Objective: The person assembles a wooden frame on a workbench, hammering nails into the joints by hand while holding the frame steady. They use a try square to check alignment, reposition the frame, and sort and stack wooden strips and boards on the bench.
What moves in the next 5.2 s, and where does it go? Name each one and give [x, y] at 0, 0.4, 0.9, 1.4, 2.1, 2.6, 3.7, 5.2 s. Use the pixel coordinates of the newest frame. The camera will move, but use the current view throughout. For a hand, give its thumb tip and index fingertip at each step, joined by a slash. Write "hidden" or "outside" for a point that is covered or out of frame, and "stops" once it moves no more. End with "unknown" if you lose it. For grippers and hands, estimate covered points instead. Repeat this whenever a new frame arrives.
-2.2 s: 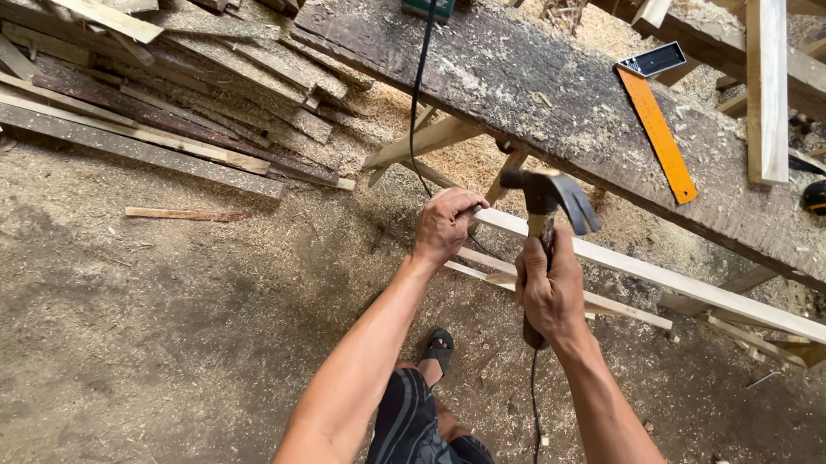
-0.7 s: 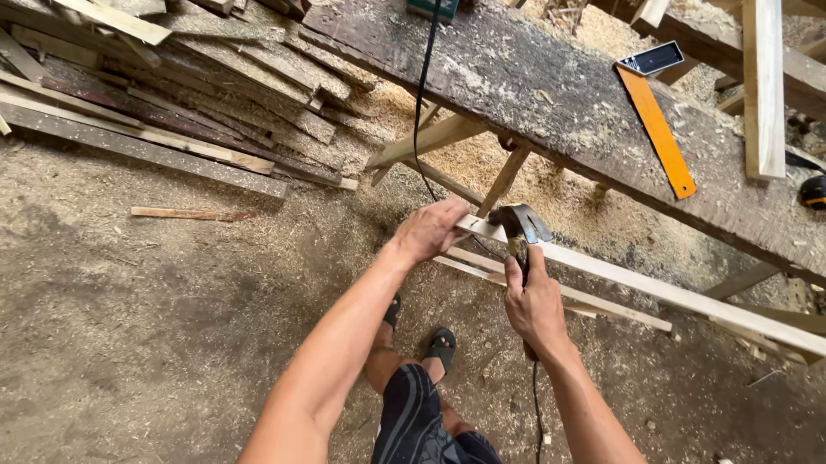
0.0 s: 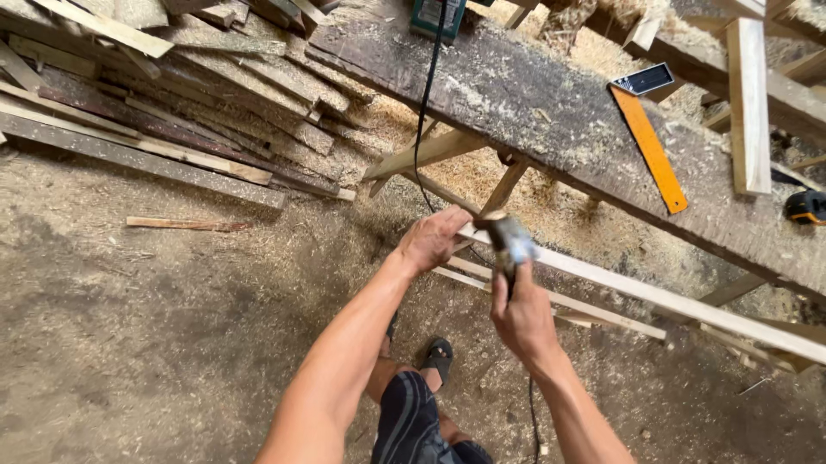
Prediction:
claw hammer: [512, 264] [574, 292] [513, 267] [504, 259] [509, 264] [502, 266] [549, 142] hidden
assembled wooden frame: [632, 291] [633, 293] [634, 290] [629, 295] [634, 290] [630, 293] [669, 354] outside
left hand: [461, 236]/[470, 225] [465, 232]/[473, 224] [458, 232]/[468, 225] [462, 235]/[463, 198] [459, 235]/[456, 197] [457, 238]/[450, 199] [491, 292]/[502, 266] [730, 457]/[726, 432]
right hand: [505, 273]/[507, 261] [524, 279]/[520, 283] [510, 277]/[510, 281] [504, 268]/[505, 256] [513, 261]/[513, 266] [484, 270]/[484, 270] [553, 324]/[542, 308] outside

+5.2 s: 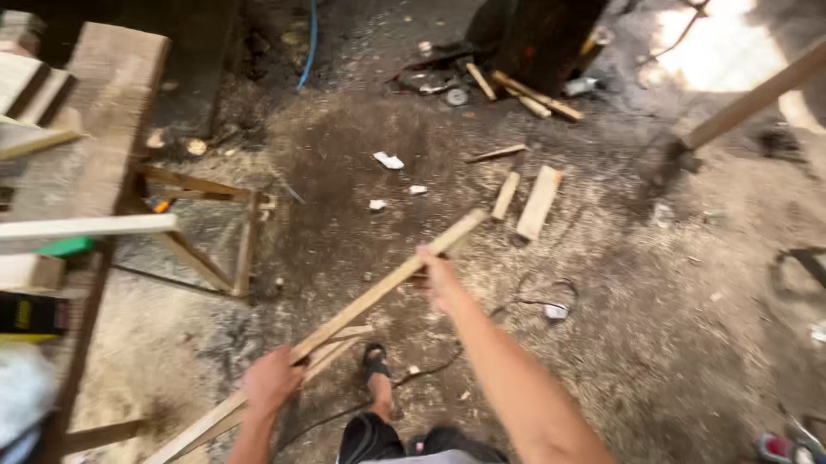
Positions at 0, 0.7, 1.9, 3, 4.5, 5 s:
assembled wooden frame: [338, 329] [393, 152] [549, 33] [554, 17] [530, 23] [530, 23]
left hand: [305, 364]/[288, 361] [371, 165]/[361, 161] [536, 17]/[526, 13] [549, 5]/outside outside [396, 4]/outside
right hand: [417, 251]/[412, 259] [477, 102]/[476, 111] [612, 32]/[602, 44] [599, 19]/[593, 31] outside outside

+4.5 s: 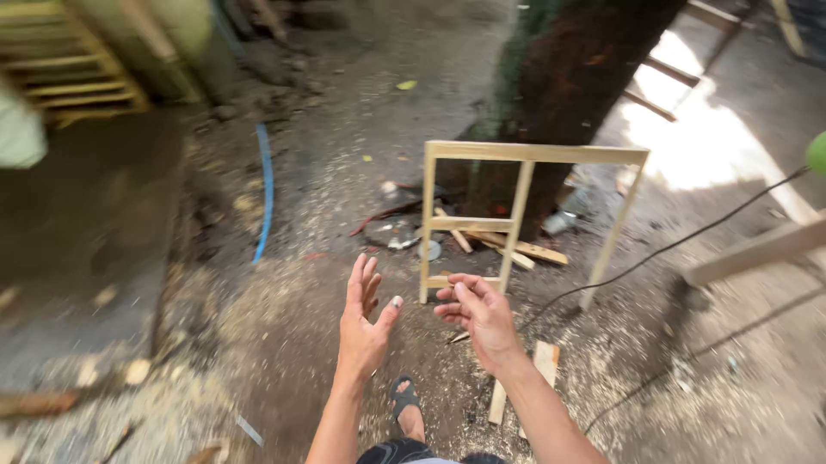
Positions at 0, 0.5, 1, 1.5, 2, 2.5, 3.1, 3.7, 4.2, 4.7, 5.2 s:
left hand: [399, 302]/[361, 256] outside outside unknown
right hand: [462, 286]/[451, 280] outside/[333, 460] outside outside unknown

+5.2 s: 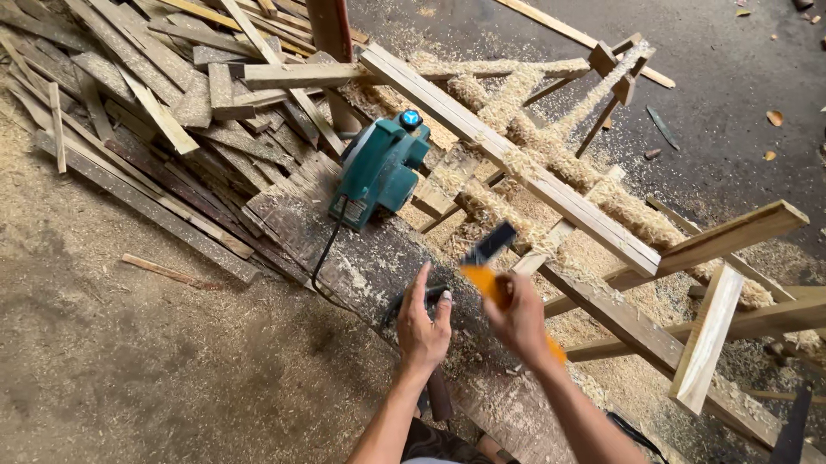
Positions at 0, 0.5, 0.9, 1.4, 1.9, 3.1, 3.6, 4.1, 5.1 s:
claw hammer: [432, 367] [427, 350] [437, 342] [553, 258] [572, 170] stops
orange try square: [503, 299] [491, 223] stops
pair of long wooden strips: [506, 157] [506, 157] [506, 157] [506, 157] [506, 157] [532, 141] [500, 289] [490, 400] [500, 398]
left hand: [444, 297]/[424, 265] [426, 318]/[399, 286] [434, 299]/[413, 286] [510, 252]/[499, 244] [496, 250]/[484, 226] [508, 191]/[497, 188] [495, 253]/[486, 253] [462, 343]/[438, 332] [499, 408]/[514, 375]
right hand: [489, 297]/[499, 284] [472, 235]/[484, 216] [432, 371]/[446, 353] [541, 298]/[546, 290] [568, 195]/[578, 193] [535, 235]/[562, 229] [538, 383]/[572, 362] [513, 455]/[542, 436] [531, 439]/[567, 417]

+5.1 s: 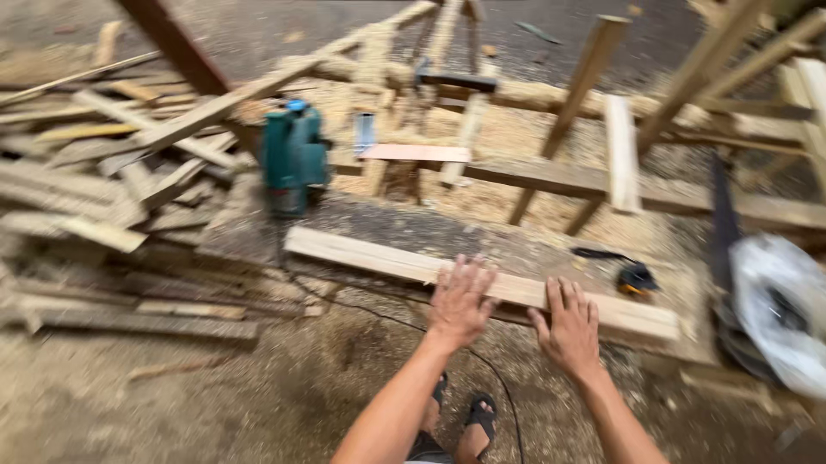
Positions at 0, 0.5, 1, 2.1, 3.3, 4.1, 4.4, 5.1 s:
pair of long wooden strips: [480, 284] [483, 284] [452, 280] stops
pale flat wooden board: hidden hidden hidden outside outside [669, 190] [628, 200] [557, 196]
left hand: [494, 300]/[492, 268] [325, 253]/[294, 232] [466, 282]/[458, 250] [799, 315]/[793, 276] outside [602, 164]/[659, 157] [582, 180]/[618, 183] [584, 220]/[558, 193]
right hand: [533, 312]/[552, 279] [376, 308]/[380, 261] [480, 317]/[492, 279] outside outside [655, 330]/[667, 250] [630, 328]/[638, 264] [737, 274]/[731, 261]

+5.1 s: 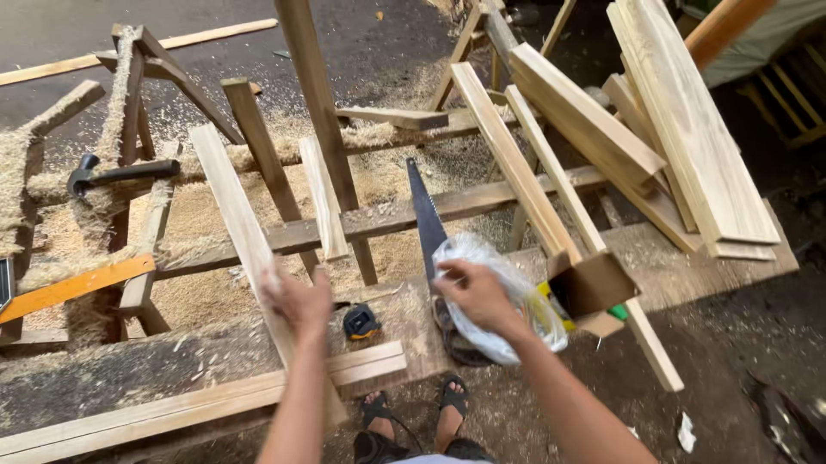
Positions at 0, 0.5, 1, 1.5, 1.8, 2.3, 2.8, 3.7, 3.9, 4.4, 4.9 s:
tan wooden board: [514, 168] [514, 168] [522, 168] [536, 179] [533, 173] [533, 191] [437, 239] [181, 366] [167, 395] [181, 366] [274, 249]
left hand: [319, 271]/[283, 255] [485, 261]/[477, 240] [495, 257]/[489, 243] [548, 261]/[538, 247] [536, 265]/[528, 249] [518, 255]/[515, 244] [433, 234]/[418, 227] [137, 366]/[166, 348] [142, 390]/[131, 369] [200, 382]/[201, 352] [223, 417]/[186, 384]
right hand: [438, 282]/[438, 267] [541, 231]/[557, 220] [545, 214]/[552, 198] [559, 194]/[524, 204] [553, 184]/[519, 192] [554, 223]/[525, 231] [533, 325]/[504, 308] [403, 355]/[406, 325] [424, 384]/[421, 336] [395, 341]/[399, 327] [315, 311]/[296, 295]

